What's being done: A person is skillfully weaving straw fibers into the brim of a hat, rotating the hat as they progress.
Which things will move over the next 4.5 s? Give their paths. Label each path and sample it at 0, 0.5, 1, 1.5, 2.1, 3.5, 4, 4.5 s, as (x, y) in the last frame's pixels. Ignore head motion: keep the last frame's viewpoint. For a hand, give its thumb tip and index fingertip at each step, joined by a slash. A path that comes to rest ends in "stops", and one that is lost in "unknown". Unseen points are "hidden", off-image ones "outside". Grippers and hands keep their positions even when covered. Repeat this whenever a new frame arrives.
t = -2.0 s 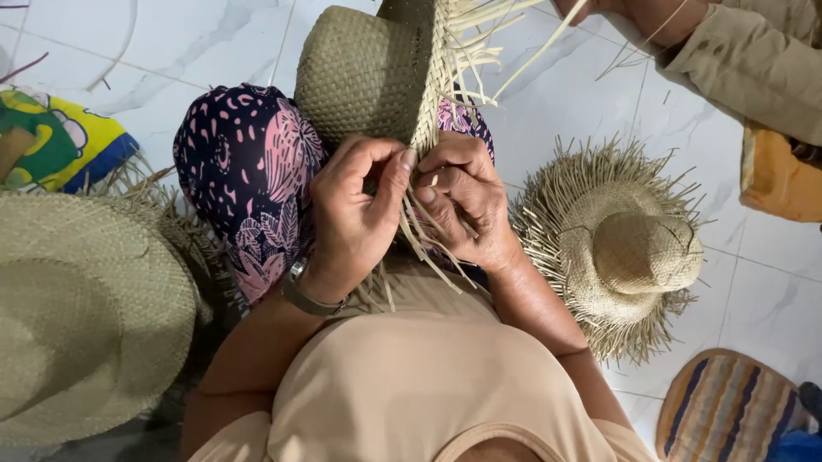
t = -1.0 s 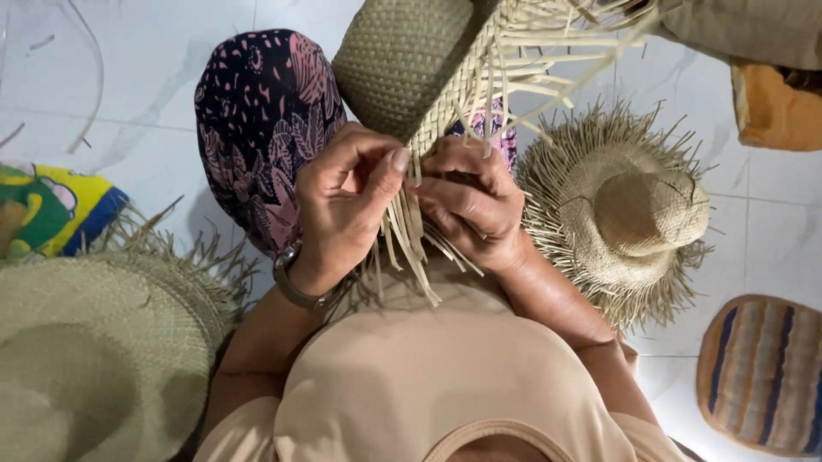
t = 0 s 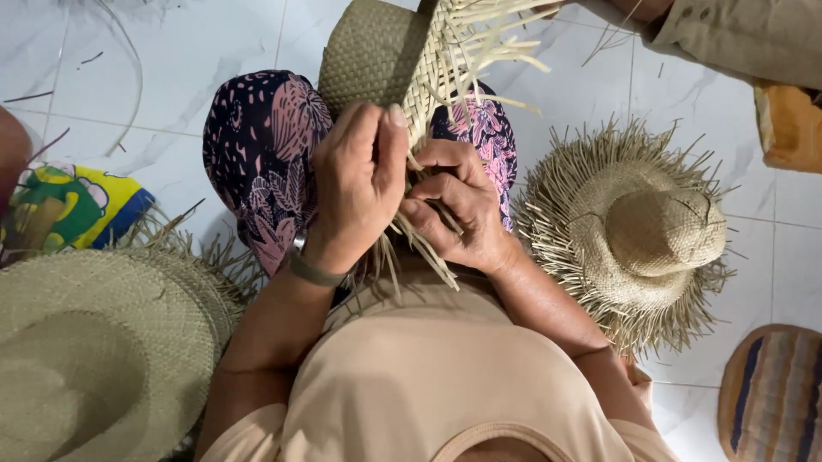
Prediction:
partly woven straw hat: (398, 62) (396, 76) (385, 75) (392, 74) (387, 78) (392, 83) (382, 74) (373, 89)
left hand: (393, 115)/(401, 129) (394, 176)/(399, 168) (400, 150)/(405, 149) (397, 146)/(403, 152) (390, 172)/(392, 156) (393, 182)/(399, 175) (400, 154)/(399, 125) (375, 246)/(391, 226)
right hand: (405, 201)/(409, 199) (418, 176)/(419, 162) (424, 172)/(410, 164) (421, 181)/(418, 183) (412, 194)/(404, 181) (422, 188)/(422, 172) (431, 150)/(423, 133) (421, 159)/(417, 129)

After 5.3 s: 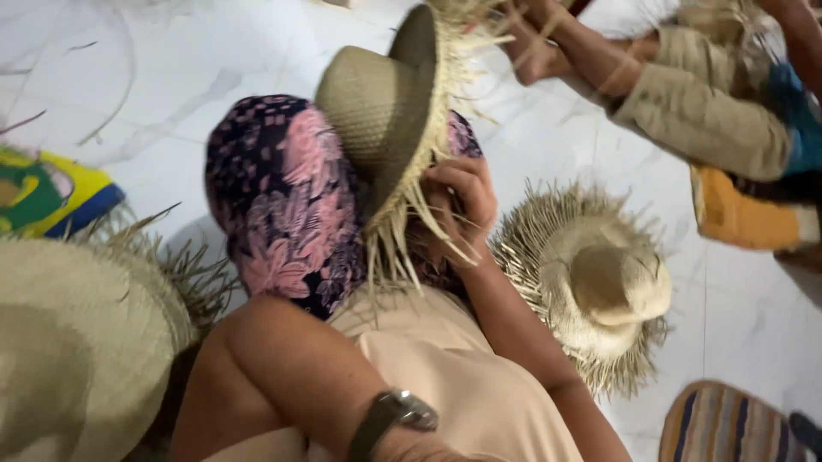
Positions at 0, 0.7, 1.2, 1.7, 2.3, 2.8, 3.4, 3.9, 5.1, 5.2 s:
left hand: (411, 270)/(429, 269) (421, 305)/(444, 293) (409, 191)/(412, 173) (417, 180)/(425, 162) (424, 170)/(428, 174) (421, 171)/(422, 174) (412, 193)/(414, 171) (413, 177)/(417, 181) (409, 193)/(412, 192) (410, 192)/(410, 193)
right hand: (431, 187)/(428, 174) (434, 196)/(435, 178) (428, 195)/(436, 184) (438, 184)/(437, 170) (441, 188)/(430, 188) (430, 193)/(431, 211) (421, 202)/(419, 197) (431, 197)/(420, 199) (418, 215)/(415, 212) (420, 212)/(418, 210)

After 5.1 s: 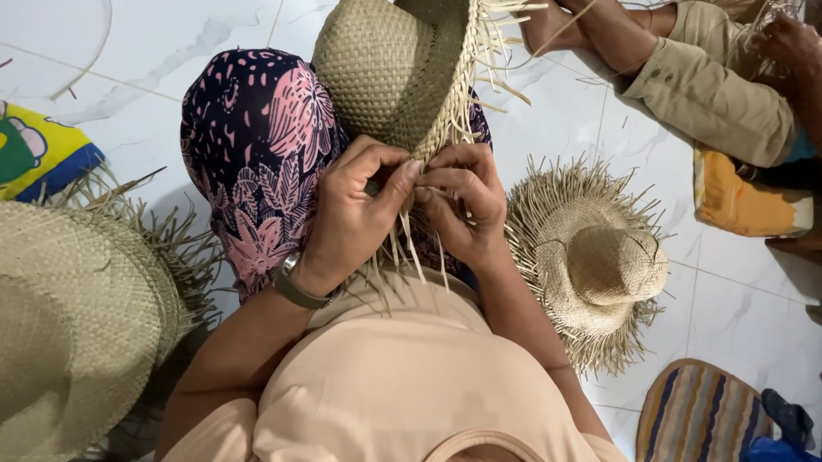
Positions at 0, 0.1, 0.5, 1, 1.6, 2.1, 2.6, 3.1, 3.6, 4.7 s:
left hand: (414, 163)/(417, 162) (415, 162)/(415, 163) (415, 154)/(415, 158) (421, 152)/(419, 164) (420, 153)/(415, 160) (418, 153)/(414, 158) (402, 179)/(411, 160) (402, 178)/(410, 162) (407, 176)/(411, 164) (404, 171)/(407, 164)
right hand: (420, 188)/(418, 184) (423, 185)/(420, 183) (424, 183)/(421, 192) (402, 203)/(413, 216) (409, 197)/(422, 213) (411, 194)/(420, 208) (419, 189)/(434, 201) (419, 182)/(431, 166) (420, 186)/(421, 174) (410, 191)/(418, 195)

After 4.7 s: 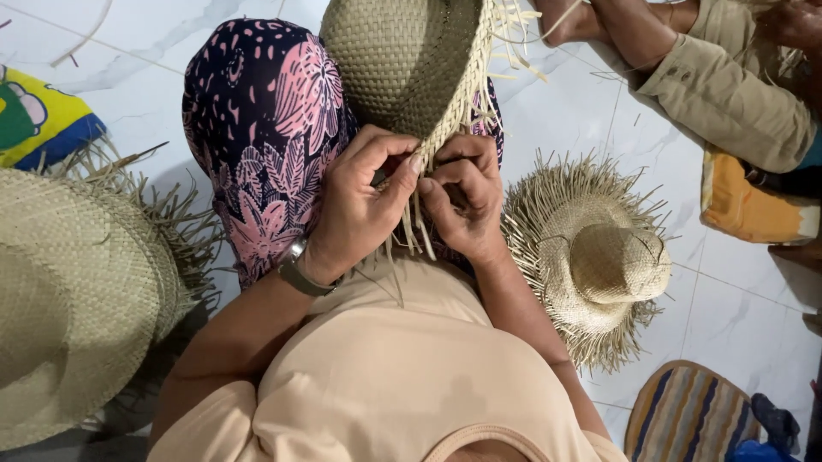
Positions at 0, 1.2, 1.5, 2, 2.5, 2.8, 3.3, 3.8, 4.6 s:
left hand: (418, 157)/(422, 150) (423, 155)/(426, 151) (422, 151)/(423, 151) (441, 129)/(427, 145) (417, 143)/(425, 129) (428, 146)/(434, 130) (427, 133)/(433, 136) (426, 124)/(431, 135) (421, 142)/(425, 145)
right hand: (421, 179)/(429, 184) (435, 170)/(429, 164) (436, 173)/(423, 168) (419, 185)/(425, 187) (453, 143)/(456, 147) (444, 149)/(438, 139) (447, 158)/(431, 156) (437, 157)/(428, 163) (428, 162)/(428, 160)

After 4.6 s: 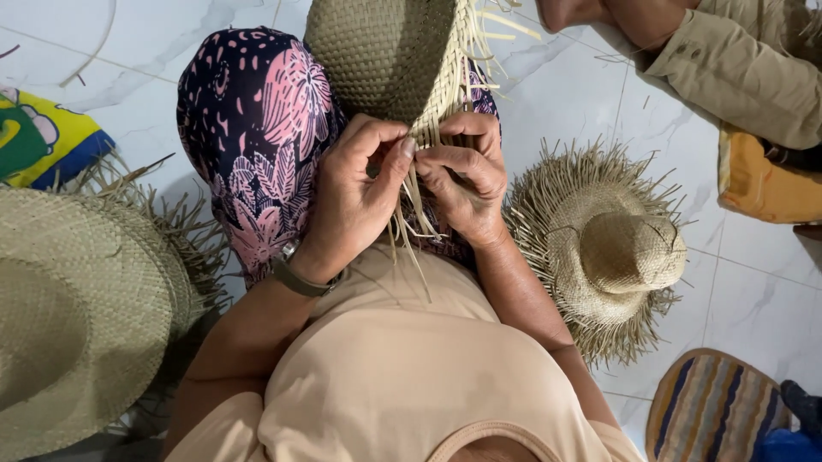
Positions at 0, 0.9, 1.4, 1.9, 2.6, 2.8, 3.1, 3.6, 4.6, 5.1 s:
partly woven straw hat: (393, 59) (386, 59) (414, 49) (414, 44) (405, 45) (408, 44) (405, 51) stops
left hand: (407, 140)/(413, 142) (415, 133)/(418, 142) (423, 137)/(429, 136) (426, 123)/(440, 128) (428, 140)/(438, 116) (426, 131)/(438, 122) (432, 123)/(436, 122) (427, 124)/(433, 120) (429, 125)/(433, 121) (436, 122)/(437, 123)
right hand: (419, 159)/(419, 157) (426, 163)/(423, 169) (448, 136)/(459, 135) (436, 148)/(435, 142) (441, 139)/(434, 132) (445, 145)/(436, 136) (451, 148)/(436, 131) (444, 146)/(434, 131) (444, 141)/(436, 127) (453, 150)/(431, 138)

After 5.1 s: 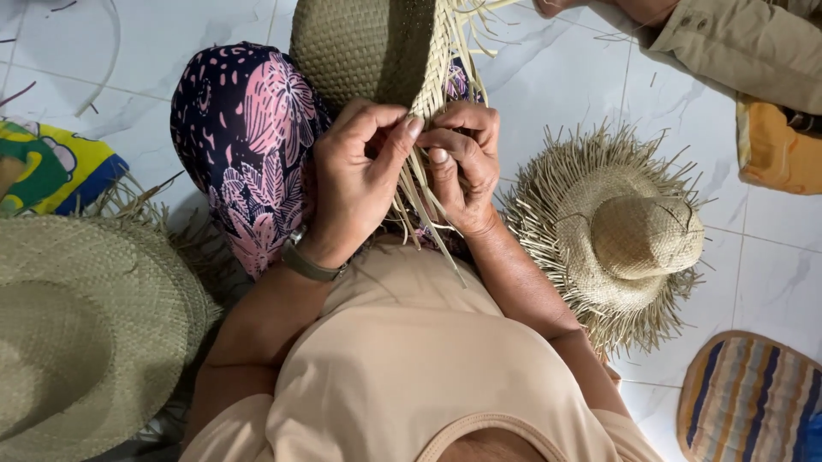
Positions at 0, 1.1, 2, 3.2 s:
left hand: (414, 121)/(416, 122) (408, 132)/(413, 132) (408, 133)/(408, 133) (397, 127)/(406, 118)
right hand: (437, 148)/(414, 138) (427, 152)/(418, 149) (422, 155)/(410, 148) (418, 148)/(408, 146)

